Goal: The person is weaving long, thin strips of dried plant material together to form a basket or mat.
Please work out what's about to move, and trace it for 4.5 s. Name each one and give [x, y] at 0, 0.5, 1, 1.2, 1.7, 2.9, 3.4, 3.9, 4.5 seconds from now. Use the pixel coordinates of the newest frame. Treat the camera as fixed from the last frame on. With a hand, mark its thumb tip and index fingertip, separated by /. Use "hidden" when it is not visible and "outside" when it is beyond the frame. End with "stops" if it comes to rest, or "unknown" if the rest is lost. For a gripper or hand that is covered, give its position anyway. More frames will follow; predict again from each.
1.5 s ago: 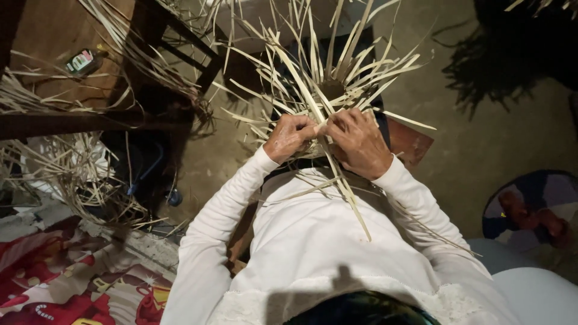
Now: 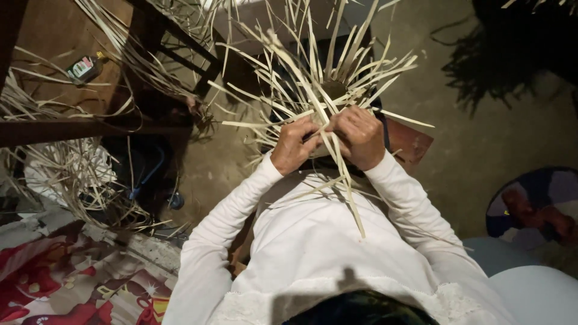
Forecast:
right hand: [323, 133]/[332, 133] [329, 113]/[331, 115] [337, 119]/[350, 122] [382, 97]/[395, 103] [327, 124]/[323, 115] [337, 144]/[337, 146] [332, 134]/[332, 129] [339, 133]/[335, 124] [338, 138]/[333, 131]

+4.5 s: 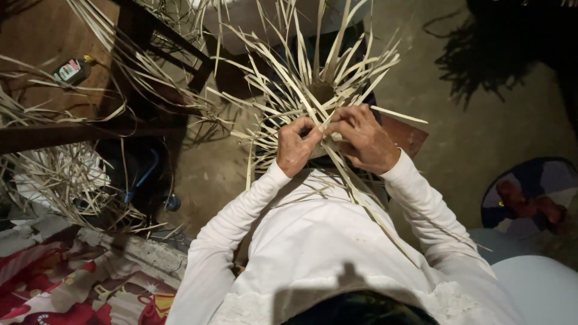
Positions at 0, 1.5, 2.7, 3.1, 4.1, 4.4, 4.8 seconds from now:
right hand: [334, 139]/[328, 132] [339, 131]/[337, 129] [326, 123]/[340, 129] [354, 116]/[358, 100] [355, 159]/[342, 149] [345, 136]/[347, 122] [338, 128]/[336, 124]

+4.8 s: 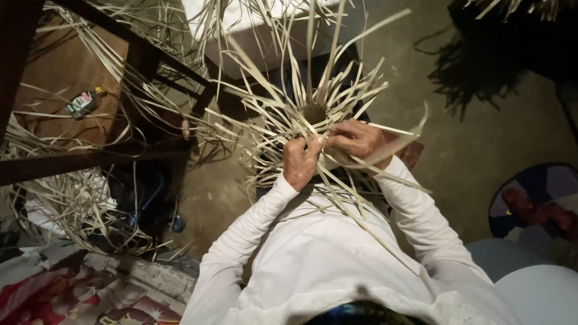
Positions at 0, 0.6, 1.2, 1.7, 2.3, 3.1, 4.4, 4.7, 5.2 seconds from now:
left hand: [322, 140]/[318, 147] [320, 144]/[321, 145] [328, 144]/[325, 147] [329, 145]/[325, 145] [325, 142]/[320, 153] [324, 145]/[321, 145] [306, 145]/[301, 155] [305, 148]/[305, 148] [303, 148]/[306, 150]
right hand: [329, 145]/[328, 141] [375, 143]/[370, 132] [331, 141]/[334, 131] [340, 149]/[345, 119] [337, 165]/[339, 159] [325, 144]/[326, 139] [325, 154]/[324, 134] [324, 152]/[321, 136] [310, 156]/[307, 155]

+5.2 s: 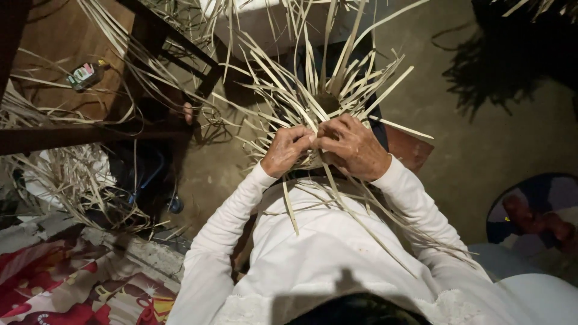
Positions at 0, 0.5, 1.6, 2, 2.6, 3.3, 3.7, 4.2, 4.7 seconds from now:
left hand: [314, 136]/[317, 139] [314, 141]/[319, 142] [322, 145]/[321, 144] [325, 144]/[322, 141] [319, 142]/[317, 136] [324, 146]/[323, 148] [317, 138]/[317, 146] [322, 131]/[319, 134] [327, 134]/[326, 133]
right hand: [322, 145]/[320, 144] [323, 148]/[320, 144] [328, 126]/[334, 129] [329, 130]/[346, 132] [340, 139]/[338, 133] [319, 131]/[327, 131] [333, 155]/[335, 146] [343, 135]/[340, 127] [334, 138]/[335, 132]

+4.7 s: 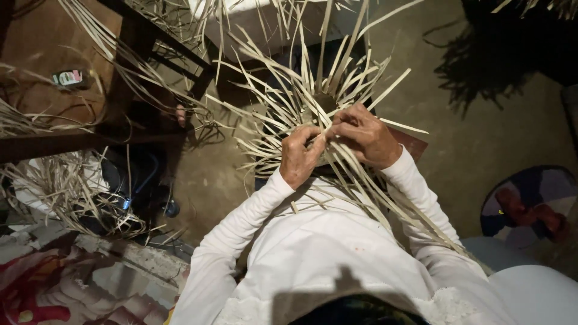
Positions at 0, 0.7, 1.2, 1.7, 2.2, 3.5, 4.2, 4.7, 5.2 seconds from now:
left hand: [324, 136]/[323, 134] [324, 135]/[320, 138] [326, 138]/[319, 128] [324, 133]/[324, 132] [330, 134]/[323, 132] [332, 134]/[327, 141] [332, 134]/[329, 137] [335, 133]/[331, 142] [336, 130]/[326, 144]
right hand: [331, 139]/[331, 133] [328, 138]/[333, 132] [334, 135]/[338, 119] [325, 133]/[329, 126] [353, 161]/[346, 155] [328, 129]/[333, 120] [337, 130]/[344, 124] [343, 137]/[341, 117] [346, 155]/[346, 152]

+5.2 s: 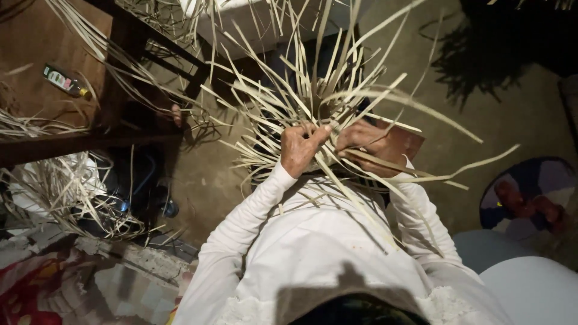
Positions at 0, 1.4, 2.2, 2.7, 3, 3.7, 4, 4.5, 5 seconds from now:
partly woven straw basket: [321, 130] [323, 132] [308, 128] [308, 131] [310, 131] [312, 132] [313, 131] [314, 131] [317, 136]
left hand: [330, 129]/[320, 143] [328, 133]/[319, 141] [312, 138]/[303, 139] [300, 139]/[298, 145] [301, 142]/[303, 144] [304, 146]/[302, 154] [306, 148]/[308, 153] [312, 151]/[309, 145] [310, 147]/[309, 154]
right hand: [341, 153]/[340, 151] [317, 194]/[315, 189] [309, 122]/[297, 98] [312, 146]/[305, 136] [305, 156]/[303, 145] [308, 149]/[317, 150] [305, 137]/[306, 137] [311, 133]/[326, 137] [367, 110]/[378, 117]

